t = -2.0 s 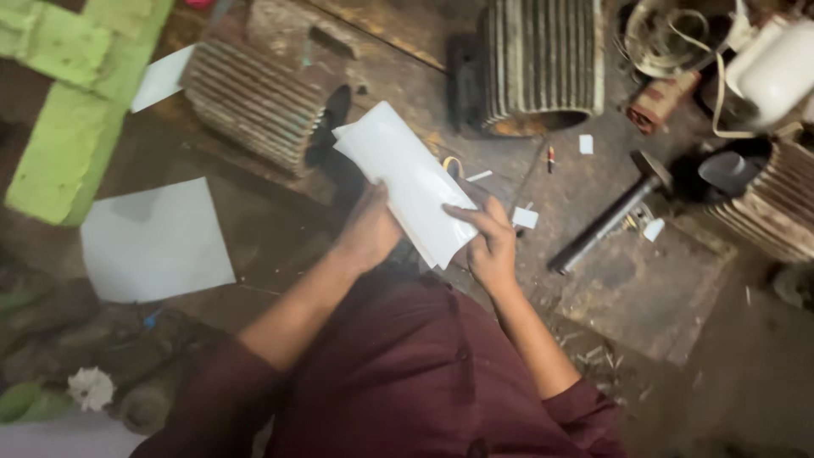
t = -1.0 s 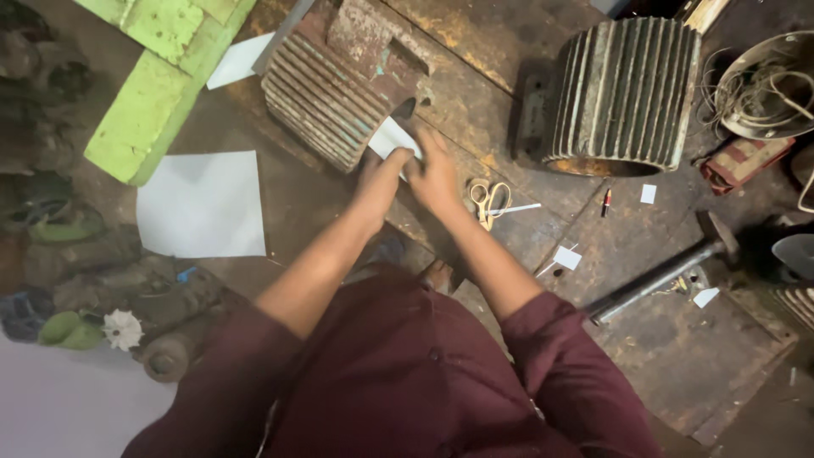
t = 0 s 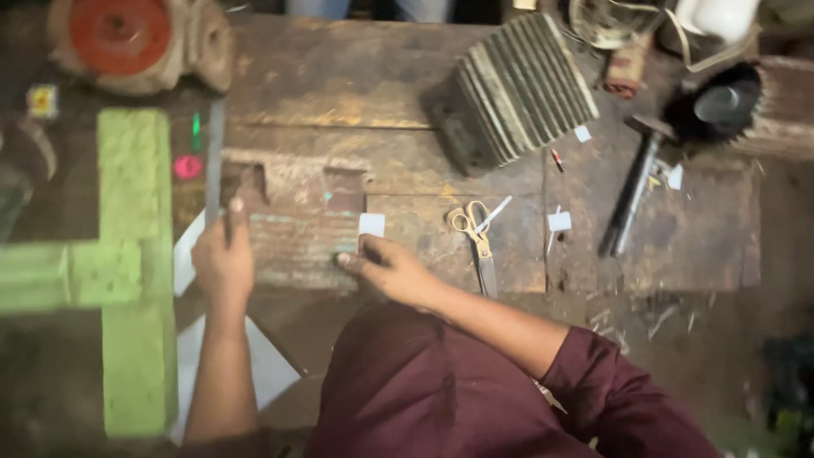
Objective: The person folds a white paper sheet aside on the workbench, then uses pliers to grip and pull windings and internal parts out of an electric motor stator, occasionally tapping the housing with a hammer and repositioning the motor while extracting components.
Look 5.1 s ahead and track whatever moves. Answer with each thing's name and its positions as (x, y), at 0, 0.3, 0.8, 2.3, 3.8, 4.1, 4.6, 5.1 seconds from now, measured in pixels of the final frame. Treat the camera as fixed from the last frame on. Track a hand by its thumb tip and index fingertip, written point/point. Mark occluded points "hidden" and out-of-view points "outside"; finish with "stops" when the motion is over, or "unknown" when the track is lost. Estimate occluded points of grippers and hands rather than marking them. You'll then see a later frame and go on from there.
folded white paper sheet: (371, 225) (364, 228) (448, 278) (658, 245) (701, 252) stops
rusty reddish finned motor housing: (299, 223) (288, 232) (374, 275) (743, 239) (779, 246) stops
grey finned motor stator housing: (515, 93) (515, 93) (515, 93) (515, 93) hidden (487, 106) (398, 102) (398, 83)
brass-handled scissors: (480, 242) (480, 242) (480, 242) (505, 233) (297, 180) stops
left hand: (238, 206)/(239, 224) (234, 230)/(244, 224) (313, 294)/(317, 283) (533, 251)/(519, 232) unknown
right hand: (342, 259)/(344, 255) (320, 272)/(355, 259) (414, 336)/(430, 293) outside/(802, 248) (554, 328)/(569, 326) (569, 284)/(582, 276) (567, 221)/(573, 207) (569, 219)/(571, 210)

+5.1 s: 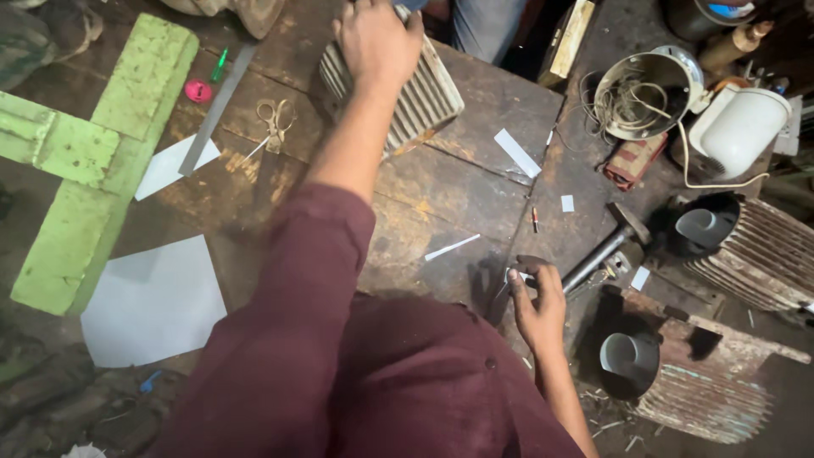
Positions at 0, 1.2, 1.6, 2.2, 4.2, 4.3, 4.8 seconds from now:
grey finned motor stator housing: (401, 89) (455, 202) (469, 238) (467, 253) (365, 207) (365, 207) (387, 216)
green-handled long-nose pliers: hidden hidden hidden hidden (213, 89) (297, 173) (526, 285)
left hand: (425, 12)/(388, 0) (431, 275)/(440, 243) (412, 256)/(416, 239) (425, 209)/(447, 179) (182, 107)/(163, 79) (258, 168)/(250, 140) (388, 144)/(377, 141)
right hand: (513, 275)/(519, 268) (541, 202)/(556, 194) (514, 309)/(526, 291) (466, 340)/(495, 321) (412, 285)/(459, 249) (372, 290)/(415, 232) (499, 314)/(493, 282)

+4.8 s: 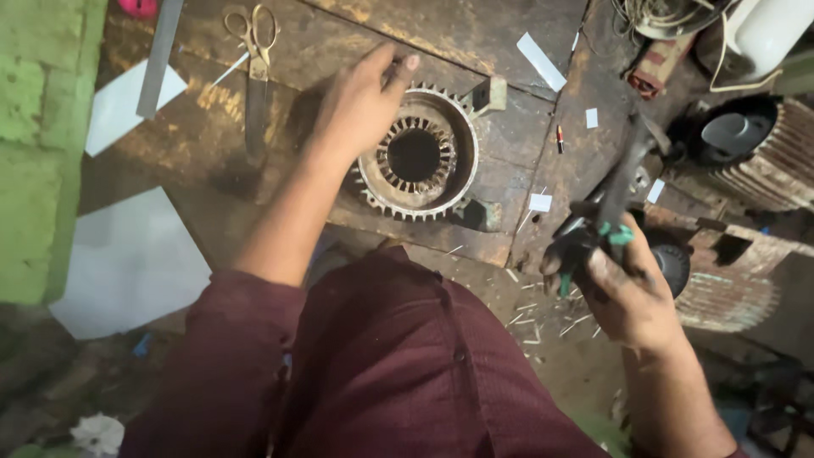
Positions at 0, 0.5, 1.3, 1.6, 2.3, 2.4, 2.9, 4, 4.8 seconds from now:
grey finned motor stator housing: (417, 153) (425, 150) (434, 159) (434, 159) (435, 161) (436, 159) (437, 161) (426, 161) (433, 161)
green-handled long-nose pliers: (610, 223) (504, 222) (497, 218) (493, 262) (472, 221) (461, 218) (483, 232) (446, 280) (452, 201)
left hand: (420, 61)/(399, 58) (421, 57)/(400, 72) (433, 71)/(420, 81) (436, 76)/(422, 85) (435, 75)/(424, 81) (437, 75)/(425, 82) (438, 74)/(423, 82) (423, 74)/(409, 85) (428, 74)/(413, 82)
right hand: (581, 256)/(566, 221) (510, 243)/(506, 229) (516, 246)/(517, 229) (484, 278)/(498, 264) (495, 267)/(480, 208) (490, 270)/(474, 211) (470, 251)/(485, 246) (421, 286)/(431, 288) (487, 244)/(483, 198)

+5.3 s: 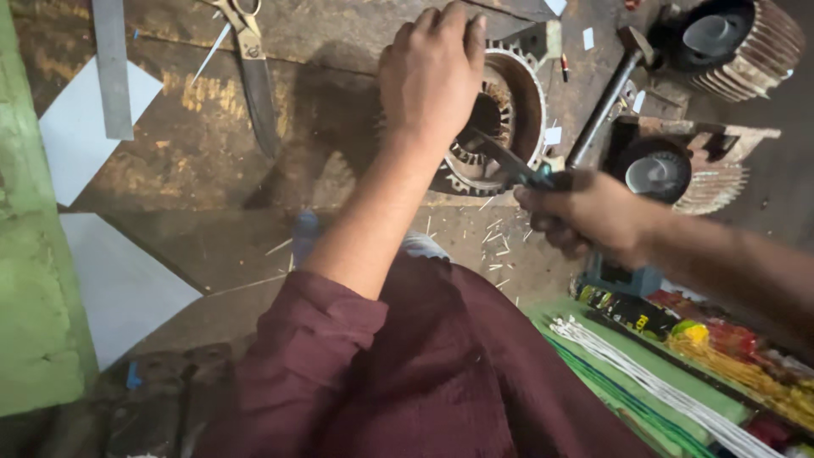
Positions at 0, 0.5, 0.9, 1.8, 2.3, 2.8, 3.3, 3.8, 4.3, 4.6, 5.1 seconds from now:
grey finned motor stator housing: (483, 118) (482, 120) (475, 120) (479, 116) (478, 115) (478, 116) (450, 114) (435, 102) (461, 102) (461, 102) (468, 89)
green-handled long-nose pliers: (534, 177) (657, 240) (543, 252) (560, 113) (569, 80) (586, 120) (568, 165) (549, 176) (564, 153) (629, 70) (592, 97)
thin beige insulation strip: hidden (720, 127) (539, 190) stops
left hand: (481, 20)/(459, 22) (470, 22)/(446, 35) (463, 23)/(442, 26) (469, 16)/(447, 20) (467, 16)/(446, 15) (465, 17)/(439, 21) (434, 53)/(430, 21) (430, 28)/(407, 9) (510, 101)/(502, 75) (566, 104)/(565, 69) (452, 21)/outside
right hand: (519, 204)/(534, 224) (627, 252)/(603, 246) (546, 263)/(537, 249) (606, 130)/(573, 89) (613, 81)/(581, 65) (596, 133)/(591, 105) (576, 185)/(565, 157) (545, 191)/(540, 153) (575, 173)/(572, 134) (749, 92)/(740, 45) (743, 56)/(670, 75)

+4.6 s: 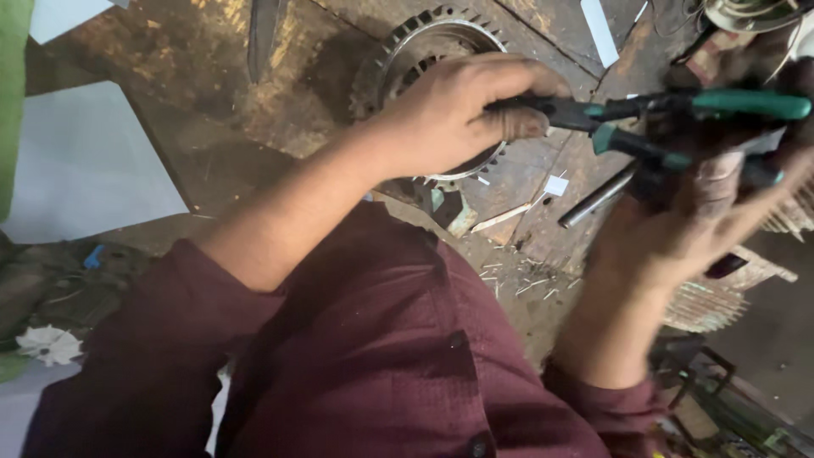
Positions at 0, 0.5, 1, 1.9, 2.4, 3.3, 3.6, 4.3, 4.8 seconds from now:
grey finned motor stator housing: (439, 89) (467, 92) (468, 95) (474, 115) (468, 108) (470, 107) (470, 106) (469, 112) (476, 110)
green-handled long-nose pliers: (610, 117) (580, 143) (570, 149) (509, 55) (637, 251) (543, 171) (541, 177) (586, 225) (611, 253)
left hand: (544, 135)/(558, 100) (475, 18)/outside (481, 27)/outside (476, 47)/(480, 7) (478, 47)/(466, 13) (483, 45)/(470, 5) (484, 44)/(469, 5) (465, 44)/(457, 11) (486, 48)/(473, 12)
right hand: (714, 177)/(727, 125) (745, 152)/(665, 147) (721, 164)/(651, 165) outside/(507, 14) (695, 285)/(693, 271) (597, 167)/(615, 174) (606, 185)/(607, 173) unknown

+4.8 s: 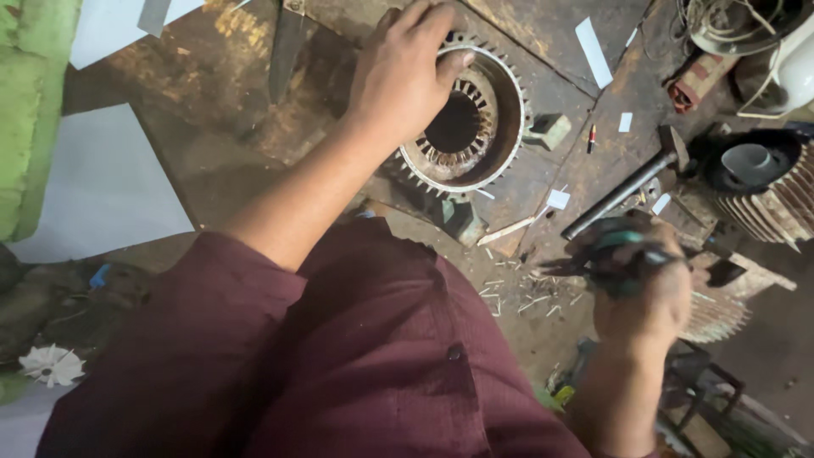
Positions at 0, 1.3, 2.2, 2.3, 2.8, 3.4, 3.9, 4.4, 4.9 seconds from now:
green-handled long-nose pliers: (598, 258) (504, 201) (498, 197) (498, 194) (481, 203) (498, 185) (496, 91) (515, 124) (507, 131)
left hand: (466, 56)/(451, 22) (469, 59)/(454, 26) (469, 63)/(454, 30) (470, 62)/(455, 30) (471, 63)/(455, 31) (471, 65)/(456, 31) (443, 67)/(454, 33) (466, 62)/(460, 33) (466, 68)/(463, 38)
right hand: (703, 271)/(643, 261) (555, 196)/(584, 195) (564, 243)/(556, 205) (580, 241)/(564, 206) (533, 288)/(528, 243) (581, 223)/(554, 197) (539, 2)/(523, 35) (589, 73)/(549, 94) (550, 94)/(521, 127)

